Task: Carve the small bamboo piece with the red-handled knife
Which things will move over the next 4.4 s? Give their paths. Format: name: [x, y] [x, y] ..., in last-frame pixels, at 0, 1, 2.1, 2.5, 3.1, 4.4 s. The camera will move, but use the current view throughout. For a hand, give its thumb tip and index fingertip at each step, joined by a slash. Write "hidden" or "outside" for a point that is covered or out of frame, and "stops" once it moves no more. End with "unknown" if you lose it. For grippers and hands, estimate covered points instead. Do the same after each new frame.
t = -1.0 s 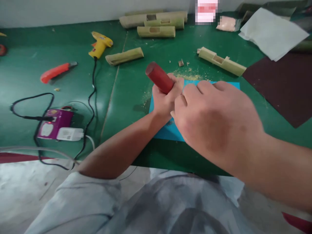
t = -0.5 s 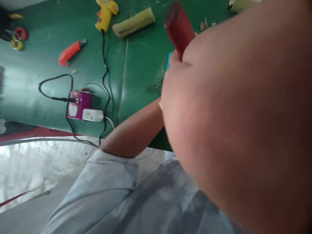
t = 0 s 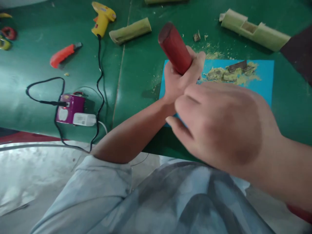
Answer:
red-handled carving knife: [176, 50] [167, 50] [169, 83] [180, 96] [177, 90] [178, 81]
small green bamboo piece: hidden [199, 97] [204, 98] [212, 100] [208, 100] [199, 106]
left hand: [205, 50]/[195, 70] [199, 40]/[185, 75] [209, 92]/[206, 90] [218, 103]/[213, 102] [214, 98]/[211, 95] [217, 97]/[210, 100]
right hand: [181, 110]/[186, 113] [197, 102]/[203, 101] [210, 101]/[202, 95] [208, 100]/[203, 97] [206, 103]/[203, 100] [205, 105]/[201, 105]

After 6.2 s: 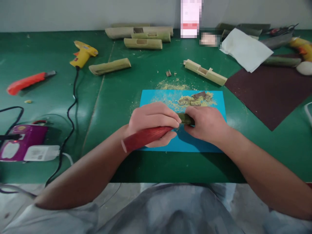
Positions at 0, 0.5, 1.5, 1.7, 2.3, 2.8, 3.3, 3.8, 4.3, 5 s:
red-handled carving knife: [148, 136] [153, 129] [153, 107] [155, 104] [149, 122] [142, 141] [136, 146] [139, 151] [130, 118] [139, 129]
small green bamboo piece: [181, 118] [182, 120] [178, 122] [177, 122] [182, 123] [177, 120] [173, 120] stops
left hand: [179, 134]/[179, 130] [181, 135]/[182, 127] [178, 110]/[174, 119] [180, 110]/[174, 118] unknown
right hand: [187, 122]/[188, 120] [184, 123]/[183, 120] [181, 115]/[180, 116] [181, 116]/[180, 116] [182, 120]/[180, 120] [182, 121]/[182, 120] stops

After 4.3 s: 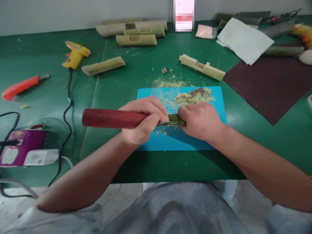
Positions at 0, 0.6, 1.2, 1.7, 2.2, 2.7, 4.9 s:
red-handled carving knife: [122, 119] [133, 130] [142, 138] [142, 158] [141, 105] [146, 99] [164, 108]
small green bamboo piece: [172, 119] [172, 118] [176, 119] [172, 122] [170, 120] [169, 120] [184, 88]
right hand: [183, 117]/[181, 117] [183, 118]/[182, 117] [182, 118]/[180, 118] [183, 123]/[181, 123] [180, 117]/[180, 117] [181, 118]/[180, 117] [194, 102]/[193, 97]

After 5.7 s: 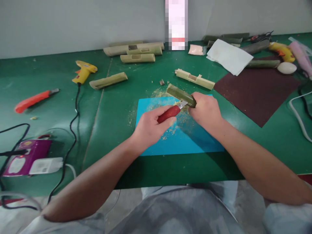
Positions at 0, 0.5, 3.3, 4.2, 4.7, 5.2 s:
red-handled carving knife: [167, 114] [167, 115] [140, 118] [148, 106] [146, 119] [144, 115]
small green bamboo piece: [182, 96] [182, 96] [179, 98] [176, 104] [179, 98] [179, 101]
left hand: [175, 118]/[177, 109] [175, 118]/[177, 109] [134, 108]/[151, 107] [135, 82]/[150, 111] [157, 117]/[155, 107] [158, 108]/[154, 106]
right hand: [193, 106]/[190, 105] [192, 108]/[190, 107] [180, 114]/[182, 111] [180, 122]/[176, 118] [176, 116]/[177, 112] [182, 117]/[181, 114]

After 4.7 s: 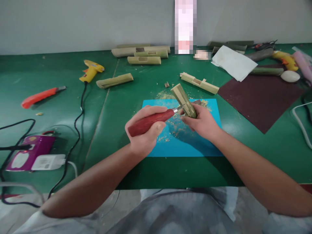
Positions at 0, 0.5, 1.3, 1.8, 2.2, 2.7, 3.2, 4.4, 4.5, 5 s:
red-handled carving knife: [153, 121] [150, 116] [142, 106] [139, 112] [138, 114] [141, 104] [147, 108] [150, 109] [150, 109] [157, 109]
small green bamboo piece: [184, 101] [184, 104] [179, 108] [180, 106] [182, 104] [172, 116] [174, 120] [175, 119] [174, 118] [177, 119]
left hand: [164, 119]/[161, 109] [164, 110]/[160, 108] [135, 94]/[154, 105] [143, 105]/[154, 105] [142, 110]/[152, 104] [150, 103]/[146, 89] [162, 109]/[153, 93] [166, 109]/[158, 94] [166, 108]/[158, 95] [173, 109]/[168, 98]
right hand: [180, 119]/[181, 114] [185, 120]/[185, 116] [178, 125]/[177, 120] [177, 123]/[178, 116] [175, 115]/[179, 115] [174, 115]/[179, 128] [175, 113]/[178, 131] [183, 112]/[183, 120] stops

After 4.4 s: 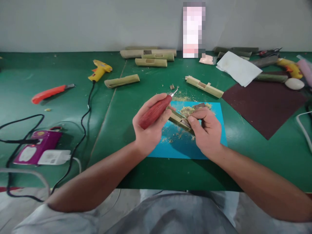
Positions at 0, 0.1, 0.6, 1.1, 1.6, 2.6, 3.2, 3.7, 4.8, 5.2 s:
red-handled carving knife: [157, 110] [157, 110] [163, 110] [162, 110] [154, 110] [159, 114] [162, 115] [165, 127] [160, 128] [156, 128]
left hand: [172, 111]/[165, 96] [172, 110]/[166, 97] [179, 112]/[174, 100] [174, 109]/[172, 101] [170, 108]/[165, 111] [170, 119]/[174, 116] [173, 122]/[174, 118] [177, 129]/[178, 126] [173, 126]/[175, 125] [169, 124]/[170, 124]
right hand: [189, 115]/[188, 122] [188, 114]/[188, 122] [190, 114]/[188, 120] [187, 114]/[187, 118] [183, 116]/[181, 119] [183, 118]/[180, 121] [183, 118]/[180, 122] [183, 118]/[182, 123] [186, 116]/[183, 116] [179, 130]/[185, 125]

